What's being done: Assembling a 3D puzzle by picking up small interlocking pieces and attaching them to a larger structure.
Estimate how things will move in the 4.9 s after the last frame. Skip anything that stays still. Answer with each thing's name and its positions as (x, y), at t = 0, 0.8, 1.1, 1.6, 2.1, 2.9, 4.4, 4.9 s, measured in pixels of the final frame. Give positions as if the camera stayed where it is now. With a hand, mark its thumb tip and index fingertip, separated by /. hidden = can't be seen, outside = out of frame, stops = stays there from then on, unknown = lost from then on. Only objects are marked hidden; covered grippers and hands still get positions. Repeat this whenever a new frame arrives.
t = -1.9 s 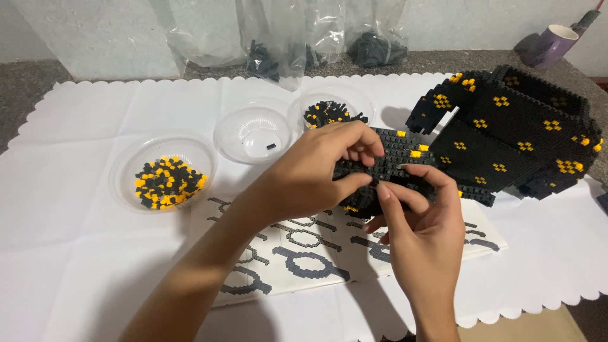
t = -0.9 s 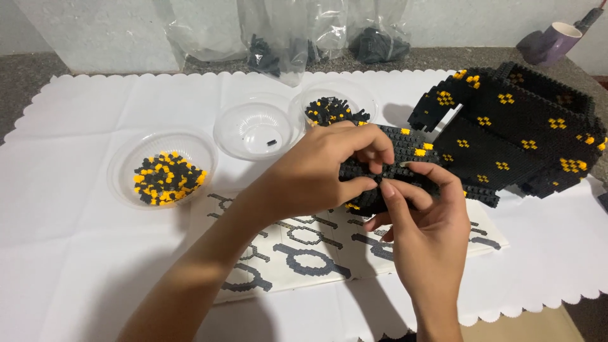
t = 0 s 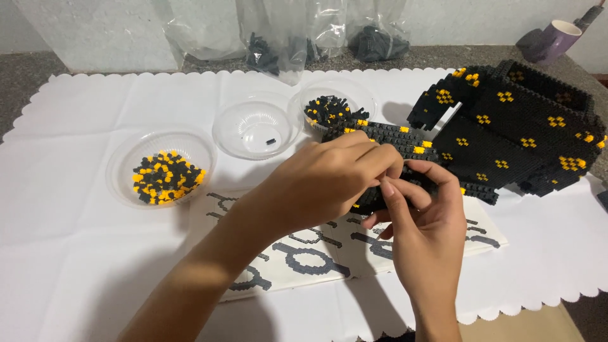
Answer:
left hand: (360, 171)/(378, 177) (375, 183)/(369, 172) (372, 186)/(369, 169) (371, 182)/(372, 174) (372, 185)/(375, 170) (368, 178)/(372, 171) (364, 183)/(378, 173) (356, 190)/(378, 161)
right hand: (390, 185)/(409, 172) (388, 186)/(416, 172) (386, 187)/(414, 172) (384, 189)/(411, 168) (383, 187)/(416, 166) (386, 185)/(412, 163) (385, 189)/(420, 164) (385, 189)/(419, 165)

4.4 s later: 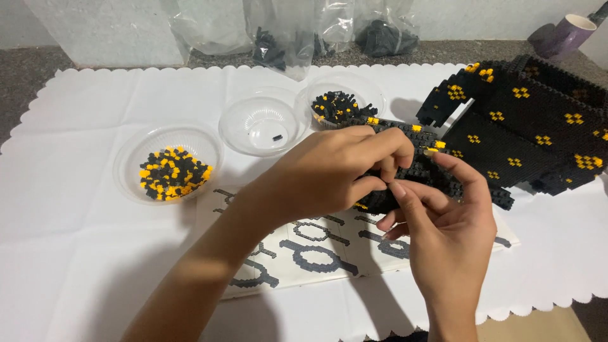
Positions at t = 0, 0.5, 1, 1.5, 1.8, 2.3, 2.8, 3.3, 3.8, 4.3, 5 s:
left hand: (376, 181)/(392, 171) (368, 188)/(392, 159) (365, 183)/(388, 157) (368, 181)/(393, 170) (366, 182)/(392, 168) (370, 190)/(394, 156) (370, 192)/(392, 156) (375, 187)/(398, 167) (370, 189)/(400, 164) (368, 190)/(399, 160) (383, 198)/(401, 158)

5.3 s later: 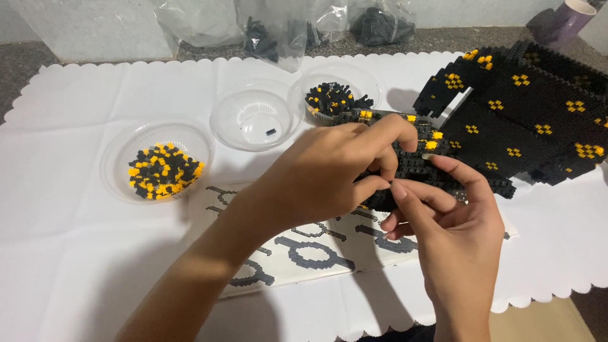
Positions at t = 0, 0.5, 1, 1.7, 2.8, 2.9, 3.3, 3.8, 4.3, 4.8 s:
rounded black and yellow block model with two prongs: (408, 160) (409, 168) (405, 160) (405, 160) (405, 161) (405, 161) (414, 170) (406, 161) stops
left hand: (375, 179)/(403, 152) (376, 164)/(403, 166) (368, 181)/(388, 151) (369, 183)/(389, 150) (367, 184)/(390, 151) (372, 186)/(394, 156) (376, 170)/(399, 171) (367, 187)/(392, 156) stops

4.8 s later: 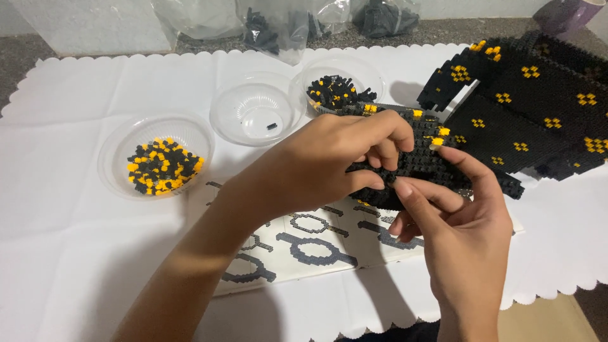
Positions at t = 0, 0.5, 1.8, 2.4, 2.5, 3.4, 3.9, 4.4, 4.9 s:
rounded black and yellow block model with two prongs: (410, 158) (410, 158) (411, 157) (412, 157) (412, 157) (411, 152) (403, 149) stops
left hand: (374, 187)/(398, 154) (375, 184)/(398, 157) (376, 184)/(397, 156) (383, 175)/(398, 150) (378, 173)/(397, 151) (379, 166)/(394, 133) (367, 166)/(383, 129) (366, 155)/(383, 132) (368, 145)/(380, 133)
right hand: (402, 183)/(439, 156) (403, 180)/(442, 149) (402, 181)/(440, 147) (402, 181)/(442, 146) (403, 180)/(443, 148) (397, 171)/(438, 143) (391, 171)/(430, 143) (396, 175)/(433, 142) (390, 187)/(431, 143)

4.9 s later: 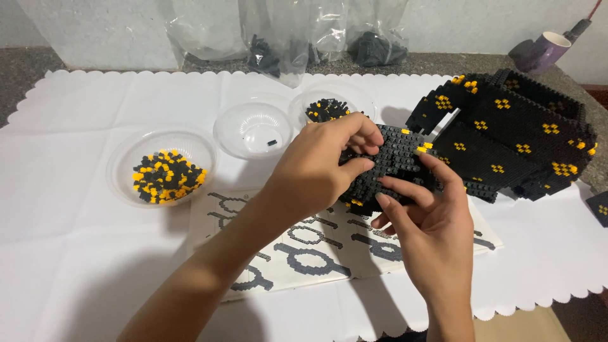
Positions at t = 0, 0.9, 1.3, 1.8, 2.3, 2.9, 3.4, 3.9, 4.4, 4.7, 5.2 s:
rounded black and yellow block model with two prongs: (392, 166) (371, 167) (375, 166) (377, 162) (379, 163) (384, 168) (400, 179) (388, 176) (389, 173) (388, 171) (380, 173)
left hand: (366, 161)/(376, 150) (302, 163)/(323, 153) (312, 151)/(326, 145) (318, 154)/(327, 143) (315, 158)/(322, 148) (327, 177)/(329, 155) (398, 187)/(402, 168) (361, 190)/(375, 160) (362, 183)/(373, 161) (364, 180)/(374, 158) (364, 177)/(375, 151)
right hand: (384, 198)/(419, 161) (375, 201)/(406, 152) (502, 184)/(502, 179) (445, 191)/(441, 194) (419, 206)/(436, 181) (432, 208)/(449, 168) (431, 214)/(449, 171) (429, 217)/(448, 175) (436, 214)/(449, 174) (452, 229)/(457, 218) (409, 182)/(421, 155)

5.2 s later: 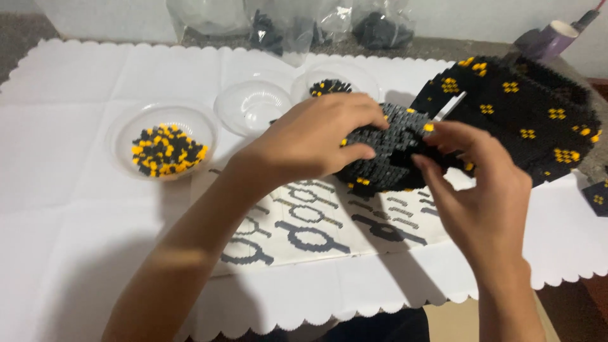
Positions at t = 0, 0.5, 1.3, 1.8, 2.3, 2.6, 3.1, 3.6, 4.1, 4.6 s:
left hand: (375, 152)/(386, 127) (371, 151)/(385, 126) (326, 137)/(347, 125) (315, 130)/(343, 128) (311, 135)/(341, 131) (314, 136)/(342, 131) (332, 106)/(322, 108) (333, 141)/(333, 128) (328, 144)/(326, 132) (325, 143)/(335, 131)
right hand: (420, 158)/(434, 130) (418, 155)/(437, 123) (447, 188)/(462, 152) (447, 187)/(457, 157) (429, 189)/(458, 137) (410, 178)/(438, 130) (411, 175)/(434, 132) (415, 175)/(436, 130) (423, 182)/(449, 135) (444, 173)/(457, 158)

